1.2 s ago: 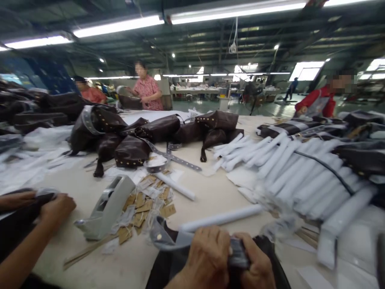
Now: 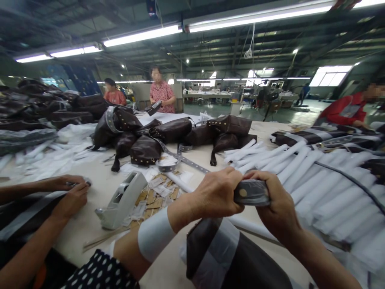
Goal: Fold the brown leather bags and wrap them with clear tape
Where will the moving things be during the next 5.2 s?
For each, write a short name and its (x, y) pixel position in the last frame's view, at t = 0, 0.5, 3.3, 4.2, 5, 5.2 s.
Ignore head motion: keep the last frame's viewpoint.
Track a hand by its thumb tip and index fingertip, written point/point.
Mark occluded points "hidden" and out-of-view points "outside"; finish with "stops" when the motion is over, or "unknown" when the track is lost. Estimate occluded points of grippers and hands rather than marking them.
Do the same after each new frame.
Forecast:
brown leather bag with strap: (232, 258) (216, 247) (215, 275) (219, 276) (220, 282) (221, 283)
left hand: (237, 199)/(240, 189) (223, 173)/(223, 165) (222, 223)/(225, 219) (220, 226)/(226, 227) (233, 239)/(236, 240) (235, 239)/(242, 233)
right hand: (254, 188)/(250, 180) (238, 173)/(230, 154) (232, 223)/(227, 221) (290, 254)/(287, 251) (246, 235)/(241, 241) (247, 233)/(240, 239)

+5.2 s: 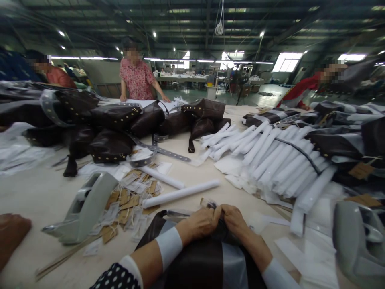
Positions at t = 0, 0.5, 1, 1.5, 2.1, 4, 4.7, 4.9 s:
brown leather bag with strap: (203, 258) (202, 257) (197, 256) (194, 254) (197, 254) (205, 239) (203, 246) (203, 247)
left hand: (213, 218)/(219, 211) (212, 217)/(217, 211) (208, 210)/(209, 203) (201, 200)/(206, 201) (194, 203)/(198, 206) (208, 208)/(212, 208) stops
right hand: (223, 210)/(218, 216) (221, 213)/(218, 220) (221, 218)/(217, 220) (222, 220)/(217, 221) (221, 219)/(216, 220) outside (276, 220)/(270, 221) (274, 218)/(269, 219)

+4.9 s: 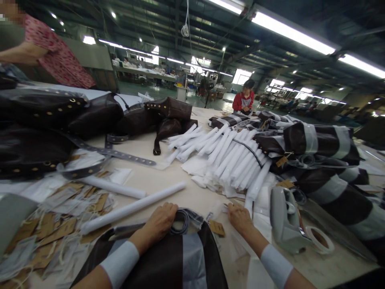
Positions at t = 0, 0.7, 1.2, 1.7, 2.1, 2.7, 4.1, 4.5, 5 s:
brown leather bag with strap: (165, 261) (166, 259) (164, 272) (165, 276) (165, 277) (166, 271) (166, 266) stops
thin cardboard strip: (218, 210) (245, 194) (197, 214) (185, 227) (180, 230) (176, 207) hidden hidden hidden
left hand: (173, 214)/(175, 216) (172, 214)/(175, 216) (172, 216)/(175, 216) (173, 215)/(175, 215) (174, 216)/(176, 216) (175, 220)/(176, 217) (179, 218)/(176, 214) (183, 219)/(178, 217) (179, 217)/(177, 218)
right hand: (232, 210)/(229, 212) (249, 190)/(249, 191) (205, 209)/(205, 204) (187, 234)/(184, 232) (182, 228)/(181, 236) (182, 217)/(178, 221) (180, 208)/(181, 212) (183, 211)/(182, 211) (183, 214)/(182, 220)

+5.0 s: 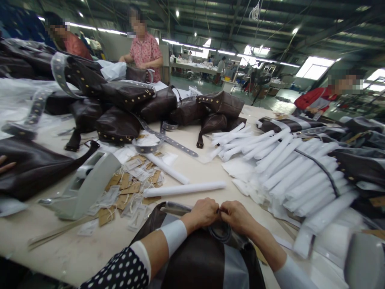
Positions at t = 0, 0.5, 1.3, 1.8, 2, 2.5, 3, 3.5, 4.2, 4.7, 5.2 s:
brown leather bag with strap: (202, 255) (203, 255) (202, 258) (202, 261) (201, 262) (199, 262) (199, 263) (198, 258) (203, 245) (201, 245) (198, 267)
piece of clear tape: hidden hidden hidden hidden hidden hidden hidden hidden outside outside (242, 236)
right hand: (224, 214)/(223, 220) (224, 211)/(223, 214) (224, 213)/(218, 217) (228, 225)/(216, 217) (228, 225)/(216, 218) (227, 220)/(218, 211) (224, 218)/(219, 214) (300, 243)/(296, 232) outside outside (253, 239)/(250, 241)

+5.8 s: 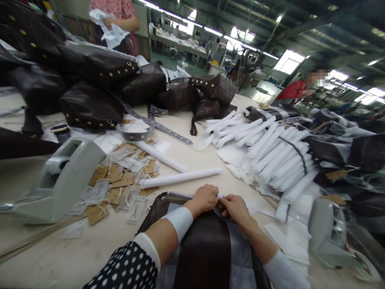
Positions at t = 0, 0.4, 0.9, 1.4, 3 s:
right hand: (220, 199)/(220, 206) (219, 199)/(220, 207) (221, 198)/(222, 204) (219, 200)/(221, 201) (224, 190)/(224, 194)

